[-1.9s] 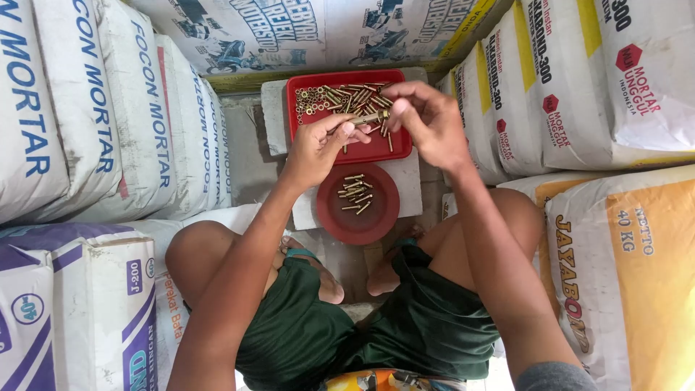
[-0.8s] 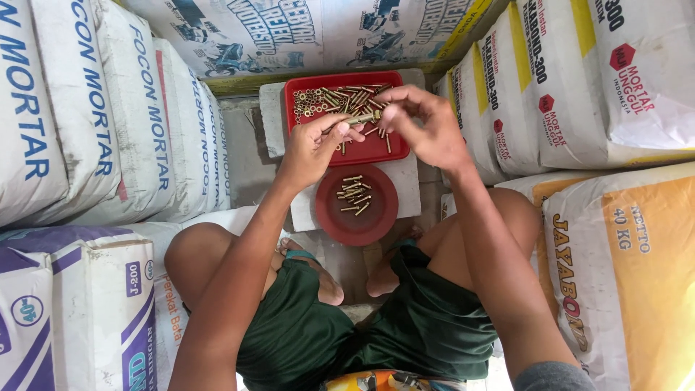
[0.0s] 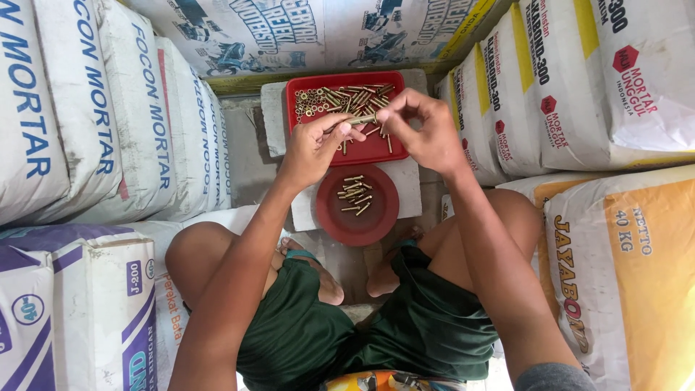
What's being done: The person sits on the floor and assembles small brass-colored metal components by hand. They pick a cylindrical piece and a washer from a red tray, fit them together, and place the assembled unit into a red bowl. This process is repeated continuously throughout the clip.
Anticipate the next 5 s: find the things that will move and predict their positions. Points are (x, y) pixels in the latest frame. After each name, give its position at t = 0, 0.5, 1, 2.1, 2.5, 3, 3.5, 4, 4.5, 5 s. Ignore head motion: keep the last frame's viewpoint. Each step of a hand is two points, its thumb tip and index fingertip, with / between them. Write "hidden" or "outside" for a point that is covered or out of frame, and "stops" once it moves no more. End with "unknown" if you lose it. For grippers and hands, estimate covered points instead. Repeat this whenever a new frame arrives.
assembled brass anchor bolt: (362, 119) (359, 116) (353, 123) (353, 126) (353, 123) (353, 125) (348, 133) (357, 146) (360, 132) (363, 131)
left hand: (344, 125)/(357, 120) (346, 125)/(356, 110) (326, 108)/(339, 145) (337, 122)/(342, 142) (337, 118)/(342, 142) (343, 124)/(346, 140) (348, 143)/(343, 145) (357, 160)/(354, 152) (354, 148)/(361, 123) (362, 151)/(371, 130)
right hand: (383, 116)/(383, 119) (378, 114)/(376, 115) (372, 135)/(373, 120) (373, 125)/(368, 136) (369, 128)/(365, 124) (369, 123)/(369, 140) (374, 136)/(374, 156) (382, 150)/(379, 171) (383, 140)/(374, 158) (386, 135)/(380, 146)

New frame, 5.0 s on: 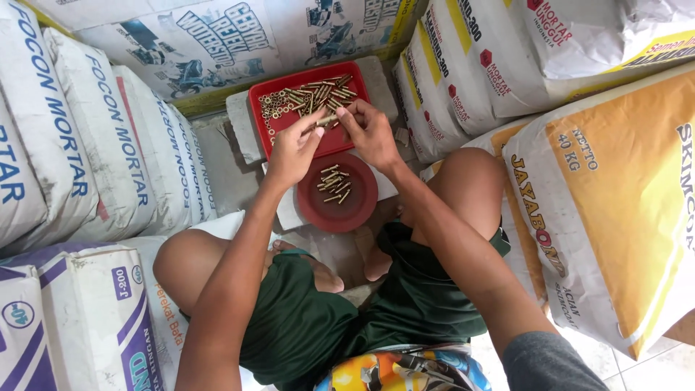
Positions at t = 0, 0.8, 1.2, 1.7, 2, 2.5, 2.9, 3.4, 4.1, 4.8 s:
assembled brass anchor bolt: (328, 119) (348, 200) stops
brass anchor sleeve: hidden hidden hidden hidden (342, 114) (319, 127) (306, 123) (311, 126) (317, 111) (300, 113)
brass threaded bolt: hidden hidden hidden hidden (330, 112) (307, 123) (302, 119) (308, 126) (302, 113) (296, 109)
left hand: (321, 130)/(326, 109) (316, 165)/(310, 154) (336, 142)/(338, 139) (335, 132)/(338, 130) (332, 113)/(333, 110) (310, 131)/(310, 124) (309, 131)/(313, 126) (310, 130)/(323, 128) (290, 113)/(297, 106) (305, 118)/(309, 111)
right hand: (341, 112)/(339, 124) (353, 147)/(356, 144) (367, 123)/(368, 126) (361, 118)/(360, 124) (343, 119)/(342, 116) (328, 131)/(323, 124) (316, 137)/(314, 130) (319, 132)/(314, 122) (334, 111)/(333, 105) (309, 125)/(312, 127)

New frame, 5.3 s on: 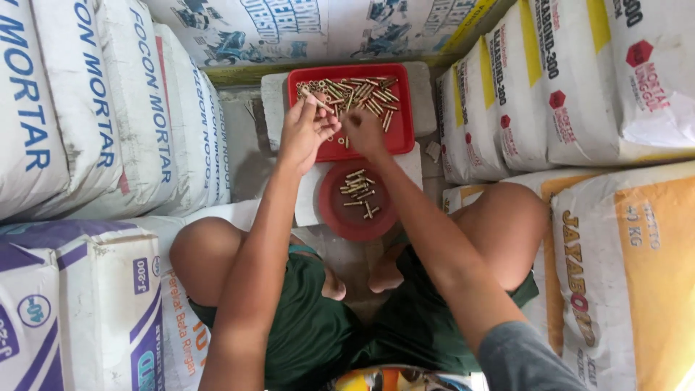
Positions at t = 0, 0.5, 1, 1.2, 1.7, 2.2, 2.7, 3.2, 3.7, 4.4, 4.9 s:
brass anchor sleeve: (315, 101) (304, 85) (301, 83) (307, 85) (341, 124) (351, 132) (374, 147) (377, 153) (370, 153) (311, 104) (312, 91)
brass threaded bolt: (324, 106) (316, 87) (313, 88) (320, 91) (352, 130) (357, 137) (375, 139) (378, 144) (373, 146) hidden hidden
small brass washer: hidden hidden hidden hidden (364, 138) (367, 142) (381, 131) (377, 136) (375, 140) (315, 96) (316, 85)
left hand: (311, 98)/(324, 98) (308, 83)/(318, 83) (304, 84)/(317, 80) (312, 87)/(325, 84) (344, 127)/(356, 123) (358, 143)/(369, 137) (374, 157)/(379, 166) (381, 163)/(376, 178) (374, 164)/(373, 176) (319, 119)/(315, 115) (311, 105)/(310, 103)
right hand: (345, 119)/(343, 118) (335, 149)/(336, 132) (339, 141)/(337, 141) (336, 127)/(335, 120) (365, 145)/(364, 135) (369, 151)/(370, 142) (392, 128)/(392, 121) (383, 143)/(381, 136) (376, 150)/(374, 136) (343, 134)/(343, 127) (315, 141)/(314, 130)

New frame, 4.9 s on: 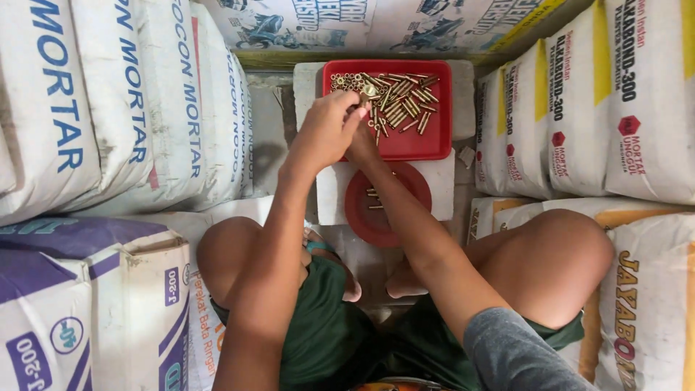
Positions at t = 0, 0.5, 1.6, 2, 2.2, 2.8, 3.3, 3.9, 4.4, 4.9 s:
brass anchor sleeve: (365, 97) (366, 94) (414, 173) (411, 180) (410, 177) (408, 175) (413, 167) (410, 160) stops
small brass washer: (370, 90) (371, 87) (420, 167) (417, 176) (417, 172) (415, 170) (423, 162) (424, 159) stops
left hand: (362, 112)/(361, 109) (362, 108)/(360, 107) (405, 190)/(406, 182) (399, 193)/(405, 187) (402, 190)/(408, 186) (403, 186)/(407, 180) (405, 180)/(410, 167) (398, 165)/(404, 154) (399, 163)/(409, 147) (399, 166)/(412, 150)
right hand: (348, 141)/(347, 129) (340, 132)/(343, 127) (439, 175)/(434, 161) (437, 185)/(429, 175) (441, 180)/(435, 168) (431, 175)/(435, 161) (435, 173)/(431, 157) (431, 170)/(438, 153) (437, 170)/(439, 156) (445, 170)/(443, 157)

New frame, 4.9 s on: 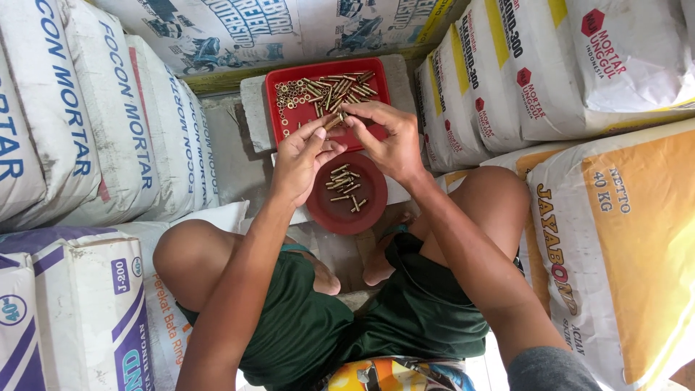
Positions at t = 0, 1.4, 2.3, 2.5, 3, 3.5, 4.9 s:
small brass washer: (340, 117) (346, 120) (345, 121) (349, 116) (347, 120) (353, 124) (349, 113)
small brass nut: (343, 115) (350, 116) (348, 118) (352, 115) (350, 118) (356, 122) (352, 111)

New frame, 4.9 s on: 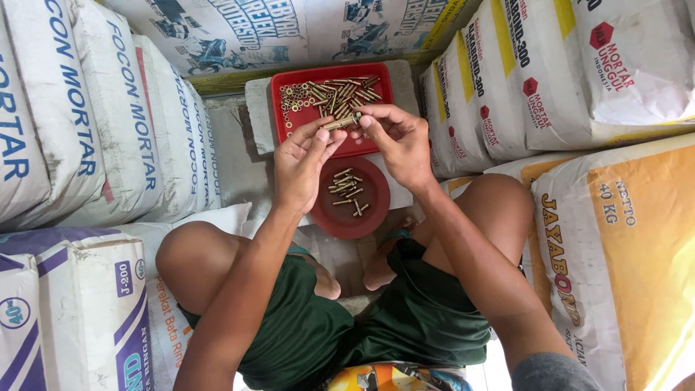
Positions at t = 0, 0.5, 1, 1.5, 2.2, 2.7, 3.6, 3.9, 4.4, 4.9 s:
brass anchor sleeve: (340, 124) (341, 129) (344, 134) (344, 133) (344, 132) (346, 134) (346, 135) (347, 136) (345, 139) (351, 142)
small brass washer: (355, 119) (355, 126) (359, 133) (358, 131) (359, 130) (361, 131) (361, 136) (362, 136) (362, 141) (362, 142)
small brass nut: (358, 117) (358, 125) (363, 132) (361, 130) (363, 129) (364, 131) (364, 136) (365, 136) (365, 141) (365, 142)
left hand: (324, 132)/(328, 118) (326, 136)/(333, 122) (331, 138)/(337, 127) (330, 138)/(338, 127) (327, 137)/(335, 125) (330, 138)/(337, 124) (332, 137)/(338, 125) (331, 139)/(338, 126) (324, 133)/(340, 126) (340, 145)/(343, 136)
right hand: (366, 118)/(360, 109) (361, 128)/(361, 120) (362, 135)/(367, 130) (368, 132)/(362, 130) (368, 131)/(367, 108) (367, 132)/(365, 126) (367, 142)/(368, 132) (368, 144)/(369, 135) (361, 149)/(365, 139) (364, 136)/(372, 148)

